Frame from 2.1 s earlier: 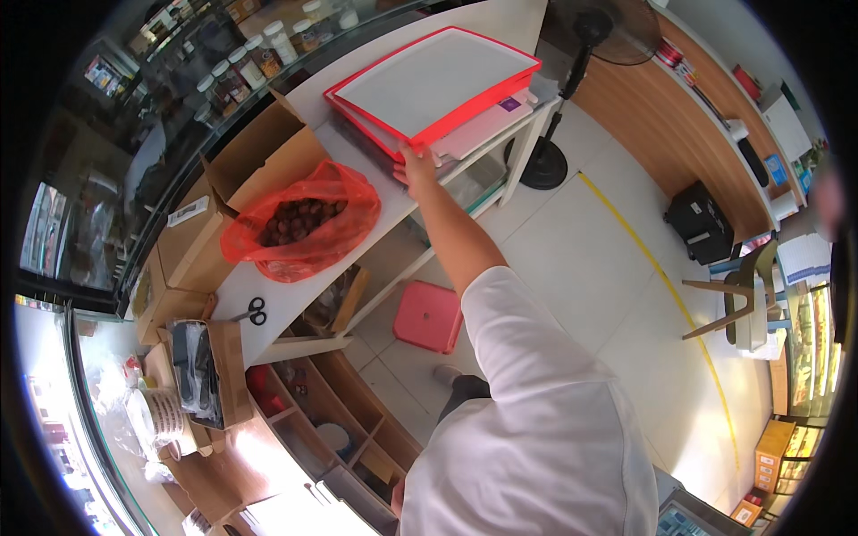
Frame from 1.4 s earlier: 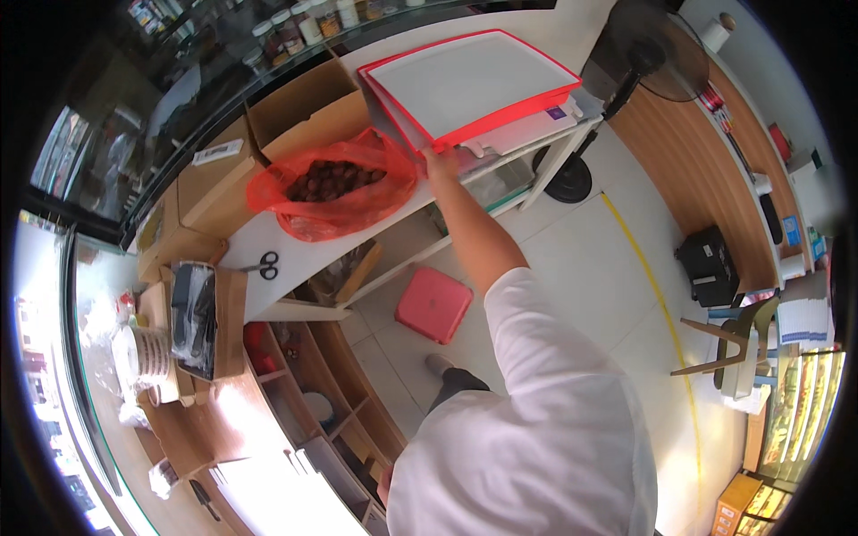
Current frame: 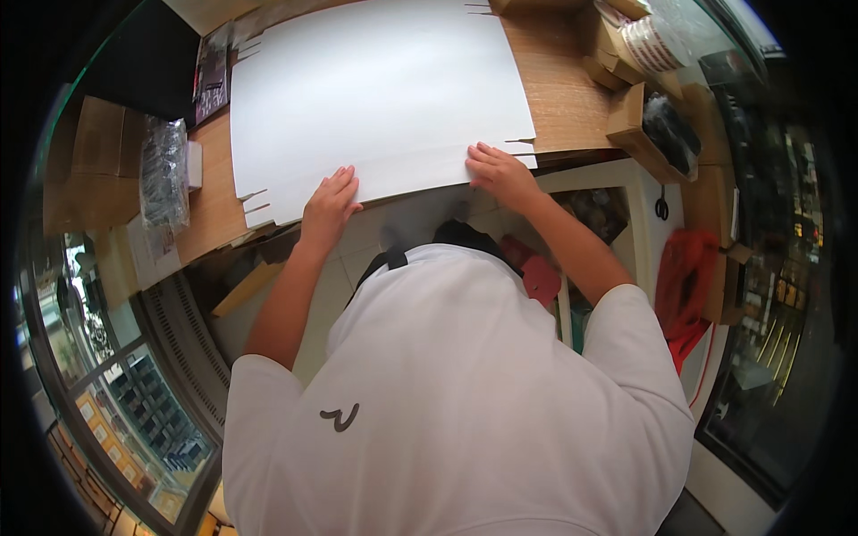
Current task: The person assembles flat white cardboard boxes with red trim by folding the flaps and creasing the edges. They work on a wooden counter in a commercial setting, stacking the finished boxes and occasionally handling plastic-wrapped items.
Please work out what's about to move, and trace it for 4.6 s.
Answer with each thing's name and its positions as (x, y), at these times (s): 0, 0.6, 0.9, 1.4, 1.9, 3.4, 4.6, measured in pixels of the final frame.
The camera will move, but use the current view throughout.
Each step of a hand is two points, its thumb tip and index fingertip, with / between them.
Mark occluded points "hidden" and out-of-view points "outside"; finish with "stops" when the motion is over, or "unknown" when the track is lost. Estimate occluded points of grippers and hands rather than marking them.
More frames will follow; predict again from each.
flat white cardboard box blank with red trim: (378, 100) (393, 93) (385, 95) (378, 92) (381, 91) (376, 85) (378, 79)
left hand: (357, 206)/(355, 179) (350, 196)/(350, 185) (330, 195)/(324, 193) (315, 168)/(316, 153) (379, 188)/(359, 153) (306, 165)/(296, 162) (260, 149)/(261, 156)
right hand: (474, 182)/(473, 163) (468, 182)/(465, 170) (480, 164)/(477, 162) (480, 138)/(488, 123) (399, 194)/(396, 162) (467, 135)/(477, 126) (544, 100)/(534, 109)

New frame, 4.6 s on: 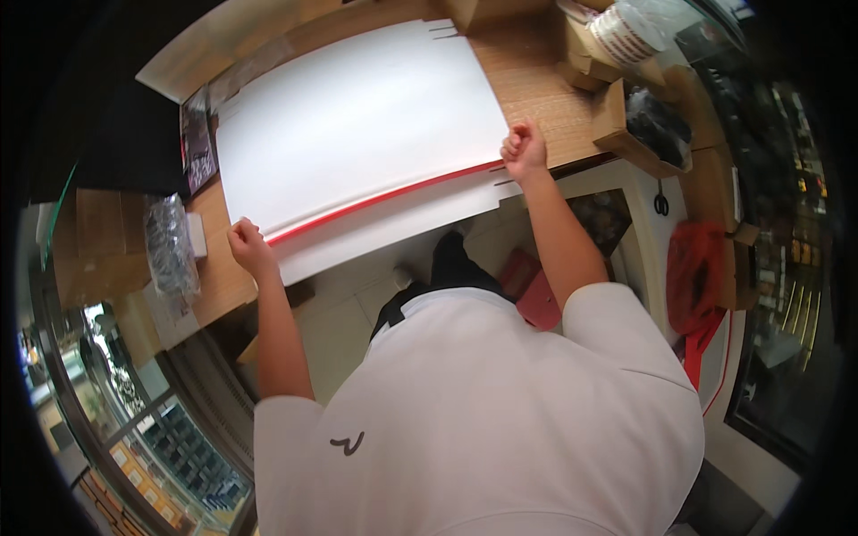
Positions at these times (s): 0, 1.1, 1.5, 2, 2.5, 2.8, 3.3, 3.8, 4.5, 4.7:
flat white cardboard box blank with red trim: (357, 127) (411, 112) (374, 142) (377, 130) (370, 121) (368, 132) stops
plastic-wrapped black cake server: hidden hidden outside outside outside outside outside outside (526, 146) (632, 141)
left hand: (256, 212)/(258, 219) (304, 218)/(291, 190) (366, 265)/(364, 245) (356, 257)/(353, 242) (354, 264)/(345, 244) (387, 263)/(376, 249) (458, 290)/(456, 287) (466, 283)/(473, 282) (433, 279)/(436, 271) (412, 269)/(417, 262)
right hand: (524, 119)/(516, 130) (522, 184)/(513, 166) (428, 246)/(424, 249) (456, 222)/(449, 214) (452, 223)/(445, 214) (430, 115)/(422, 97) outside outside (543, 158)/(544, 143) (627, 149)/(635, 143)

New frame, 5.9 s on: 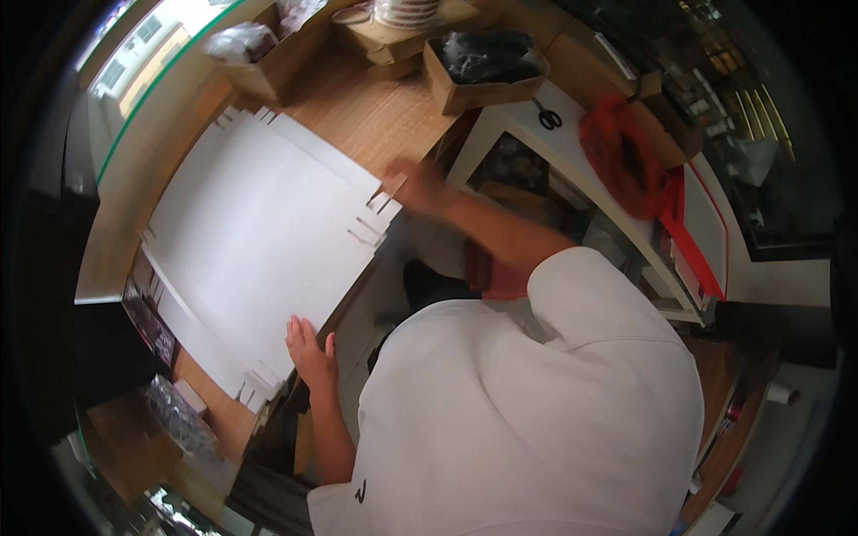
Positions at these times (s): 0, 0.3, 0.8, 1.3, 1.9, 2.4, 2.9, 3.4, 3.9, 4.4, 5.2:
flat white cardboard box blank with red trim: (261, 239) (257, 231) (262, 231) (266, 231) (265, 231) (262, 226) (261, 230) (255, 220) (258, 223) (251, 224) (266, 232)
left hand: (322, 331)/(308, 315) (310, 339)/(295, 324) (299, 339)/(294, 333) (296, 322)/(287, 315) (298, 324)/(293, 319) (285, 340)/(284, 334) (296, 312)/(294, 310) (279, 303)/(267, 304) (278, 301)/(280, 319) (295, 287)/(281, 280) (203, 403)/(180, 399)
right hand: (401, 180)/(398, 168) (369, 267)/(355, 259) (365, 262)/(361, 262) (339, 242)/(330, 233) (331, 279)/(324, 276) (339, 269)/(330, 269) (320, 283)/(315, 282) (325, 233)/(326, 218) (326, 232)/(346, 227) (329, 168)/(339, 174) (318, 192)/(308, 188)

